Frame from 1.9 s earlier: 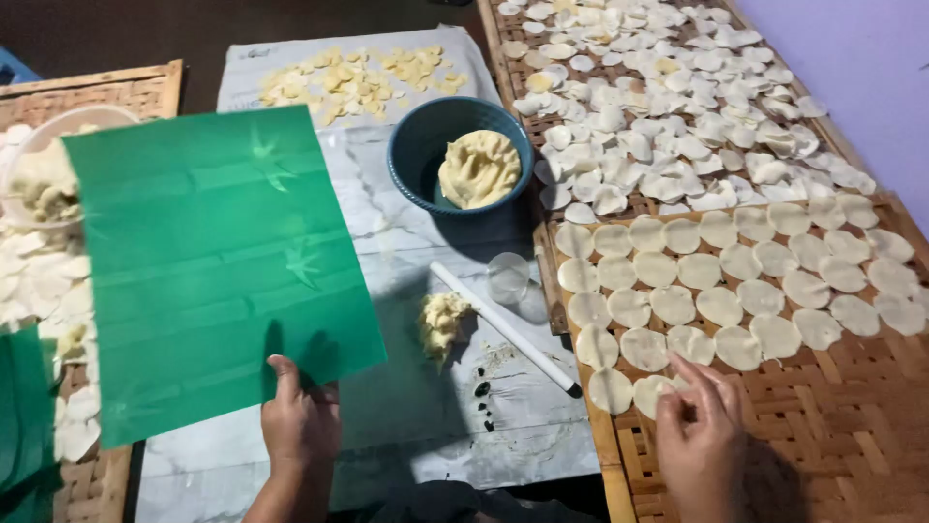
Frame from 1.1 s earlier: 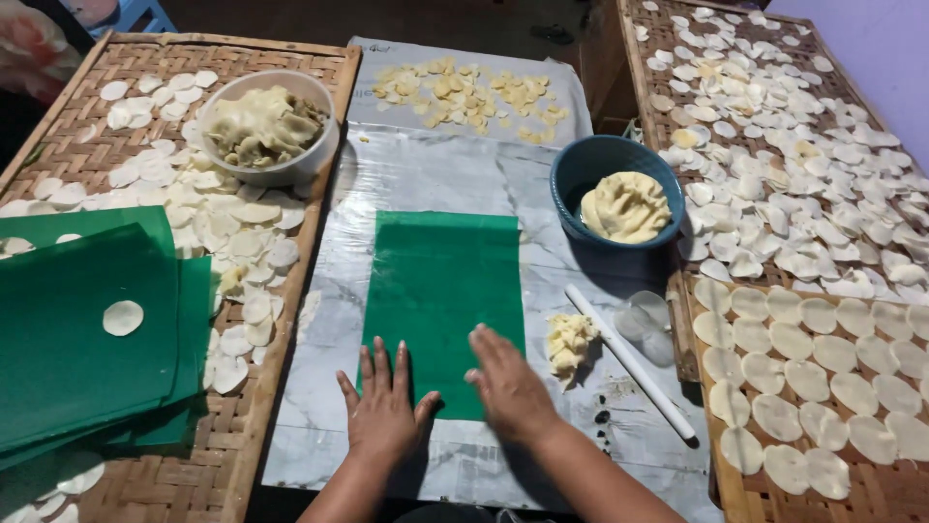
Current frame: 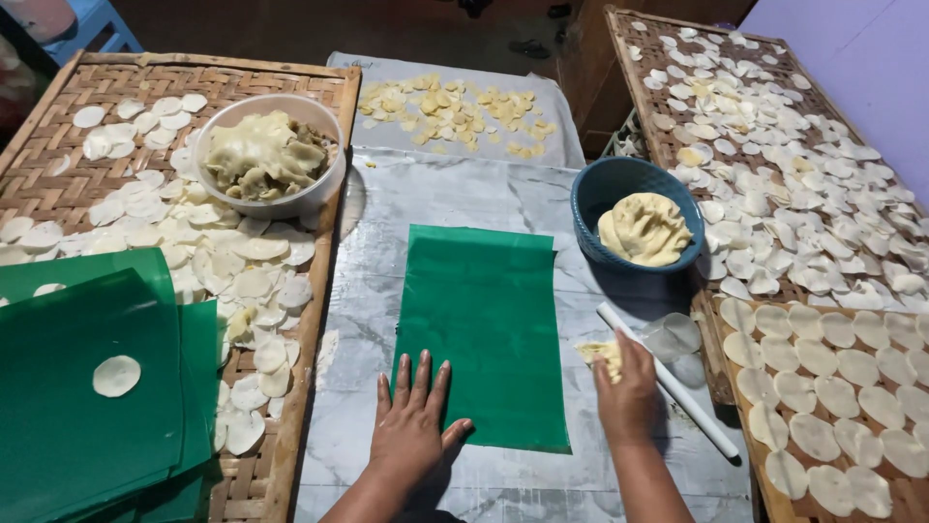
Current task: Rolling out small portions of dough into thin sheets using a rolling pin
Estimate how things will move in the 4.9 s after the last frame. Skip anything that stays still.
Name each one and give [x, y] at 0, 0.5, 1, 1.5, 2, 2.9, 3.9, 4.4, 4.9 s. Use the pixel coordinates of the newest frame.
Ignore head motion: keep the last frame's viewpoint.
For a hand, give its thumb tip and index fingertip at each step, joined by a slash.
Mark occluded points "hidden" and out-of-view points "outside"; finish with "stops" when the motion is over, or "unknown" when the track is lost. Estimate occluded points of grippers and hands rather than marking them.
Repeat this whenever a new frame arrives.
small portion of yellow dough: [602, 357] [476, 364] [465, 382] [453, 321] [456, 318] [477, 338] stops
white rolling pin: [669, 382] [669, 382] [669, 382] [669, 382] [669, 382] [669, 382] [515, 336] [490, 338] [489, 335]
left hand: [469, 420]/[440, 364] [468, 424]/[441, 365] [461, 420]/[431, 360] [472, 427]/[429, 364] [472, 431]/[431, 368] [461, 423]/[427, 361] [452, 279]/[433, 242] [466, 294]/[445, 258] [462, 298]/[444, 260]
right hand: [598, 363]/[617, 330] [454, 373]/[471, 334] [454, 405]/[459, 357] [442, 297]/[456, 256] [449, 271]/[477, 234] [538, 358]/[555, 333] [520, 354]/[507, 325] [495, 334]/[524, 344] [504, 323]/[530, 288]

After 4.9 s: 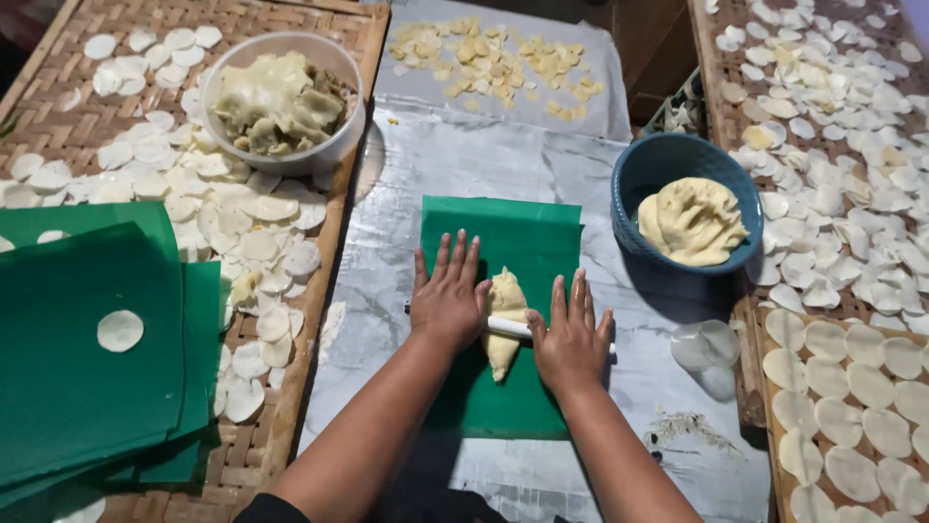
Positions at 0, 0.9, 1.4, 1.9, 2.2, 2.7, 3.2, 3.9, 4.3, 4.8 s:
white rolling pin: [511, 328] [504, 292] [499, 304] [506, 312] [505, 337] [502, 322] [500, 348] [503, 316] [502, 308] [504, 318]
left hand: [487, 284]/[471, 240] [479, 406]/[441, 333] [462, 289]/[454, 265] [485, 283]/[465, 250] [474, 325]/[469, 284] [477, 296]/[469, 262] [468, 337]/[462, 292] [475, 413]/[442, 355] [489, 447]/[445, 372] [487, 452]/[446, 371]
right hand: [528, 314]/[561, 280] [537, 320]/[520, 283] [523, 322]/[523, 286] [524, 296]/[546, 267] [519, 357]/[541, 317] [524, 301]/[543, 320] [523, 356]/[550, 318] [471, 294]/[486, 251] [467, 306]/[478, 265] [541, 344]/[528, 312]

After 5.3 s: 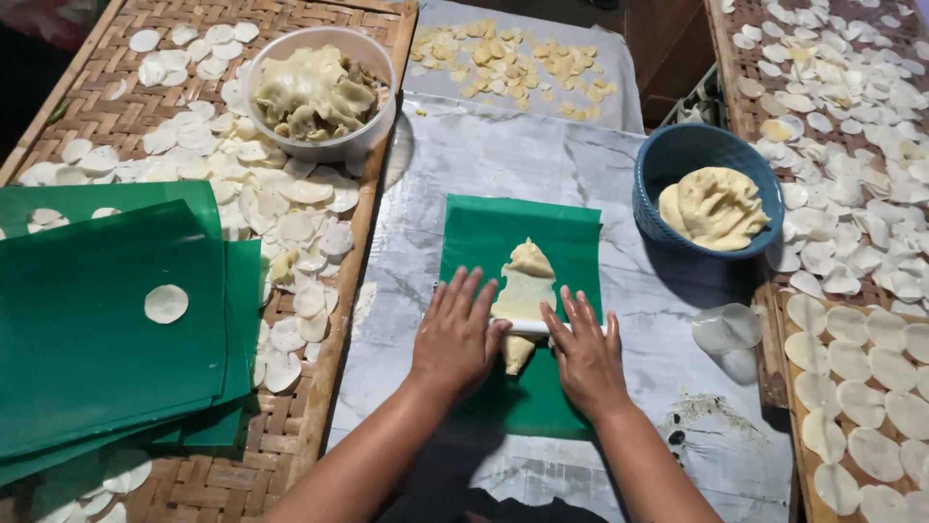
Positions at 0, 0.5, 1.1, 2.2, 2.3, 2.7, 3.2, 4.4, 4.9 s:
white rolling pin: [525, 327] [520, 328] [517, 311] [524, 298] [525, 294] [517, 292] [518, 323] [512, 356] [512, 361]
left hand: [509, 324]/[495, 283] [496, 307]/[489, 263] [493, 263]/[480, 225] [489, 271]/[486, 241] [490, 260]/[486, 230] [480, 257]/[480, 224] [487, 317]/[486, 279] [479, 334]/[474, 297] [492, 375]/[470, 320]
right hand: [553, 343]/[540, 303] [536, 335]/[556, 295] [545, 299]/[569, 272] [564, 321]/[565, 285] [551, 310]/[567, 269] [546, 295]/[572, 260] [560, 344]/[547, 321] [532, 369]/[550, 327] [552, 376]/[546, 349]

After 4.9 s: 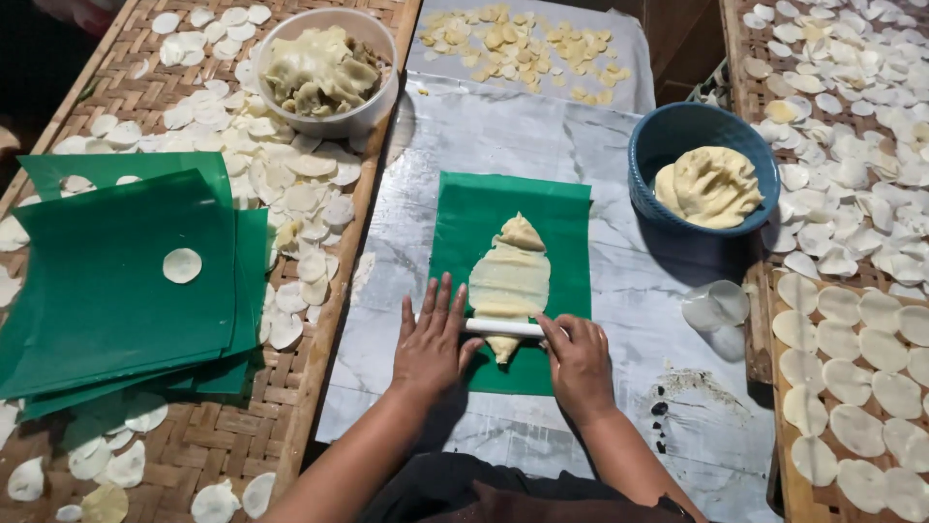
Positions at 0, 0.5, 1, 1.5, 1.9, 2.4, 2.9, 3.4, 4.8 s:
white rolling pin: [504, 327] [508, 311] [516, 292] [516, 287] [519, 267] [519, 281] [537, 252] [531, 240] [519, 263]
left hand: [483, 340]/[463, 286] [489, 354]/[442, 295] [492, 355]/[436, 294] [491, 352]/[435, 291] [486, 349]/[447, 295] [485, 346]/[442, 294] [486, 347]/[441, 295] [485, 343]/[440, 291] [468, 275]/[458, 233]
right hand: [543, 343]/[537, 317] [543, 339]/[543, 299] [495, 270]/[501, 240] [496, 262]/[506, 224] [493, 236]/[499, 199] [491, 270]/[495, 235] [521, 260]/[512, 231] [503, 256]/[512, 211] [560, 287]/[537, 260]

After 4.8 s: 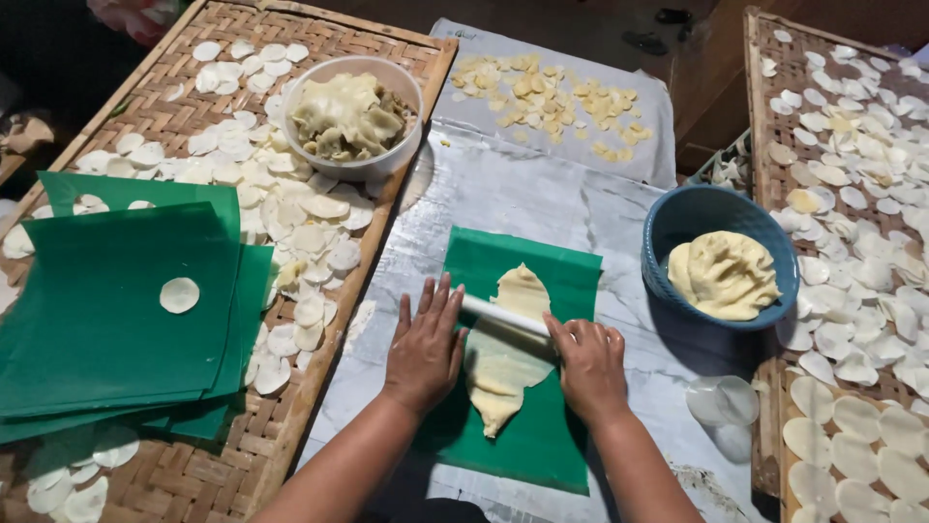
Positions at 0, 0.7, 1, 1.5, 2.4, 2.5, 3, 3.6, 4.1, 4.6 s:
white rolling pin: [523, 323] [513, 320] [516, 320] [524, 290] [524, 275] [528, 265] [525, 268] [526, 286] [532, 263] [532, 252]
left hand: [468, 330]/[463, 287] [481, 306]/[476, 266] [487, 313]/[487, 278] [506, 274]/[506, 238] [473, 392]/[448, 336] [473, 389]/[449, 333] [473, 389]/[450, 334] [469, 386]/[449, 334] [469, 386]/[448, 338] [494, 281]/[491, 240]
right hand: [562, 350]/[542, 318] [538, 328]/[551, 290] [562, 347]/[550, 312] [546, 308]/[563, 272] [488, 280]/[496, 240] [498, 244]/[508, 215] [494, 253]/[503, 222] [525, 287]/[567, 253] [564, 289]/[549, 262] [557, 285]/[550, 248]

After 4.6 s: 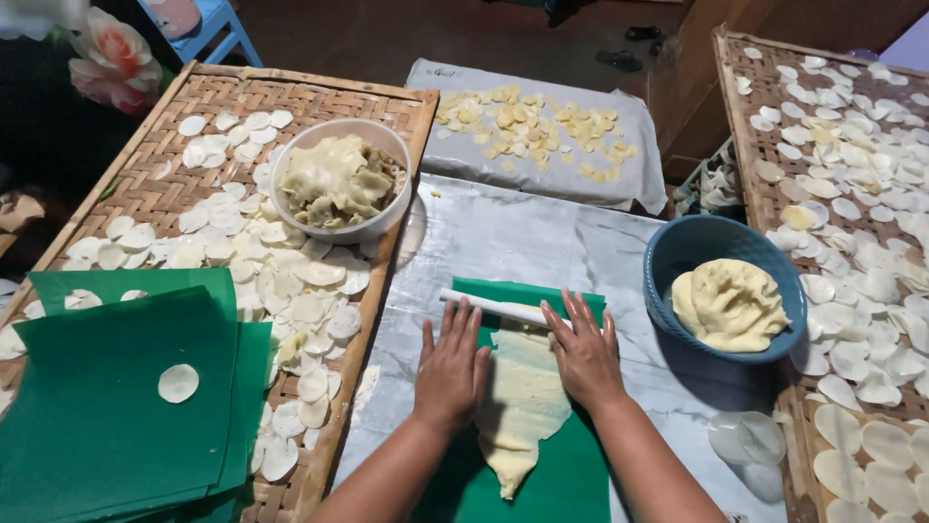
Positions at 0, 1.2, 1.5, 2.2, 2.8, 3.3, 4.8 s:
white rolling pin: [523, 312] [516, 309] [516, 328] [515, 336] [513, 344] [511, 365] [516, 469]
left hand: [488, 349]/[479, 307] [484, 280]/[469, 254] [483, 327]/[474, 287] [485, 322]/[476, 291] [476, 332]/[469, 294] [483, 361]/[477, 316] [474, 461]/[479, 424]
right hand: [552, 340]/[540, 304] [534, 298]/[548, 266] [544, 354]/[559, 311] [549, 353]/[538, 331] [528, 374]/[547, 328] [536, 394]/[548, 348] [544, 487]/[561, 436]

